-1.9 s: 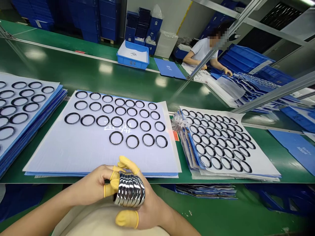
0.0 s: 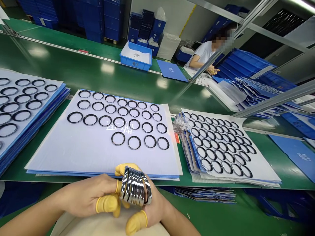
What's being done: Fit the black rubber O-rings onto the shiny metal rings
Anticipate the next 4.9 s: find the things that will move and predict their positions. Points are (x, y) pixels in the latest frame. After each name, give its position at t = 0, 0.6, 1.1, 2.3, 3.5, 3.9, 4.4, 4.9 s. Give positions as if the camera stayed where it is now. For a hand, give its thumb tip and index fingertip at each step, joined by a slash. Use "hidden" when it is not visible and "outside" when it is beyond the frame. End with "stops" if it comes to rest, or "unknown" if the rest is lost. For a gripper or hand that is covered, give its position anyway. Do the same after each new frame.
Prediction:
stack of shiny metal rings: (135, 187) (134, 193) (127, 189) (134, 194) (123, 191) (121, 191) (131, 190) (130, 189)
left hand: (115, 204)/(125, 214) (133, 193)/(124, 201) (117, 189)/(128, 189) (117, 188)/(131, 208) (116, 184)/(121, 191) (110, 200)/(102, 204) (116, 207)/(117, 222) (118, 178)/(124, 197)
right hand: outside/(120, 204) outside/(122, 163) (125, 235)/(108, 197) outside/(123, 164) outside/(102, 224) (115, 221)/(110, 216) outside/(99, 203) (112, 213)/(124, 165)

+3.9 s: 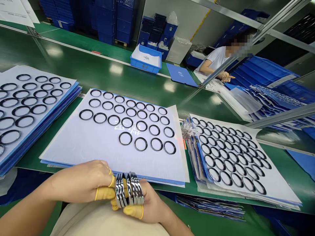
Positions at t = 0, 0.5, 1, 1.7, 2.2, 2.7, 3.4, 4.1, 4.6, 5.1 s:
stack of shiny metal rings: (129, 189) (139, 190) (138, 189) (135, 190) (125, 185) (136, 187) (135, 186) (138, 187) (139, 190) (143, 192)
left hand: (118, 197)/(111, 200) (127, 204)/(125, 220) (129, 176)/(132, 196) (130, 224)/(134, 195) (119, 206)/(117, 192) (124, 203)/(124, 208) (131, 218)/(138, 195) (131, 212)/(139, 191) (125, 210)/(122, 198) outside/(125, 221)
right hand: (124, 218)/(118, 213) outside/(108, 198) (119, 210)/(133, 164) outside/(114, 209) (116, 199)/(118, 193) (119, 206)/(126, 168) (119, 207)/(138, 166) (136, 224)/(122, 207) (120, 216)/(118, 209) (120, 226)/(122, 199)

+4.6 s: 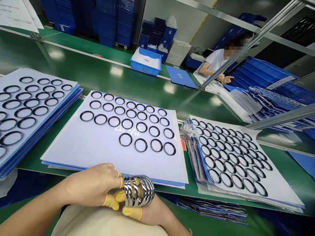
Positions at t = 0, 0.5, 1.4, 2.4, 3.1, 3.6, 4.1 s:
stack of shiny metal rings: (138, 191) (143, 192) (137, 185) (120, 163) (105, 135) (107, 134) (113, 129)
left hand: (125, 210)/(122, 199) outside/(124, 221) (128, 209)/(140, 190) (109, 173)/(118, 167) (82, 139)/(92, 135) (87, 138)/(97, 134) (93, 178)/(96, 178)
right hand: (120, 216)/(117, 209) (120, 225)/(122, 199) (123, 219)/(138, 163) (121, 173)/(119, 172) (106, 138)/(105, 141) (109, 138)/(105, 138) (111, 129)/(112, 133)

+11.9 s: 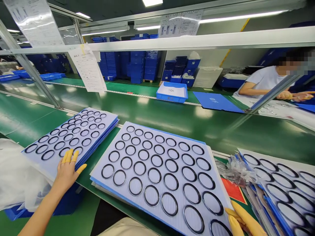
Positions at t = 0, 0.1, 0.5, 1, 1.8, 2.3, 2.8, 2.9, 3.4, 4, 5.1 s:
shiny metal ring: (220, 229) (220, 229) (220, 229) (225, 232) (195, 230) (191, 227) (196, 231) (196, 231) (217, 221) (194, 220) (215, 222)
shiny metal ring: (193, 219) (193, 219) (193, 219) (199, 217) (185, 229) (186, 235) outside outside (188, 218) (187, 221) (214, 222)
shiny metal ring: (169, 203) (169, 203) (169, 203) (169, 203) (169, 203) (169, 203) (169, 203) (169, 203) (169, 203) (169, 203) (177, 205)
left hand: (83, 162)/(77, 151) (100, 162)/(99, 150) (191, 226)/(197, 227) (195, 216)/(197, 222) (186, 222)/(177, 231) (186, 222)/outside (191, 232)/outside (192, 232)/outside (179, 206)/(184, 207) (176, 217)/(175, 191) (168, 203)/(172, 208)

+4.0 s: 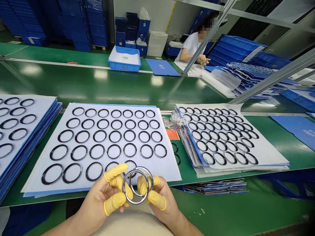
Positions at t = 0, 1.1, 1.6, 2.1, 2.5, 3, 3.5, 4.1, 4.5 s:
shiny metal ring: (142, 182) (159, 170) (145, 178) (142, 180) (145, 182) (143, 173) (133, 184) stops
shiny metal ring: (135, 187) (158, 170) (144, 179) (140, 180) (143, 182) (142, 174) (131, 185) stops
shiny metal ring: (130, 167) (133, 170) (130, 185) (129, 190) (142, 182) (141, 173) (130, 186) (130, 184) (131, 183)
shiny metal ring: (112, 168) (112, 168) (112, 168) (112, 168) (114, 170) (116, 181) (123, 193) (133, 183) (134, 182)
left hand: (124, 192)/(124, 166) (124, 175)/(128, 177) (119, 174)/(123, 167) (117, 181)/(121, 170) (111, 177)/(115, 174) (101, 176)/(103, 172) (105, 186)/(111, 174) (102, 180)/(105, 172) (91, 183)/(97, 183)
right hand: (150, 197)/(144, 199) (159, 179)/(152, 176) (146, 192)/(135, 191) (142, 195)/(136, 198) (151, 196)/(139, 197) (137, 186)/(132, 182) (131, 204)/(125, 202) (134, 198)/(129, 202) (137, 189)/(131, 192)

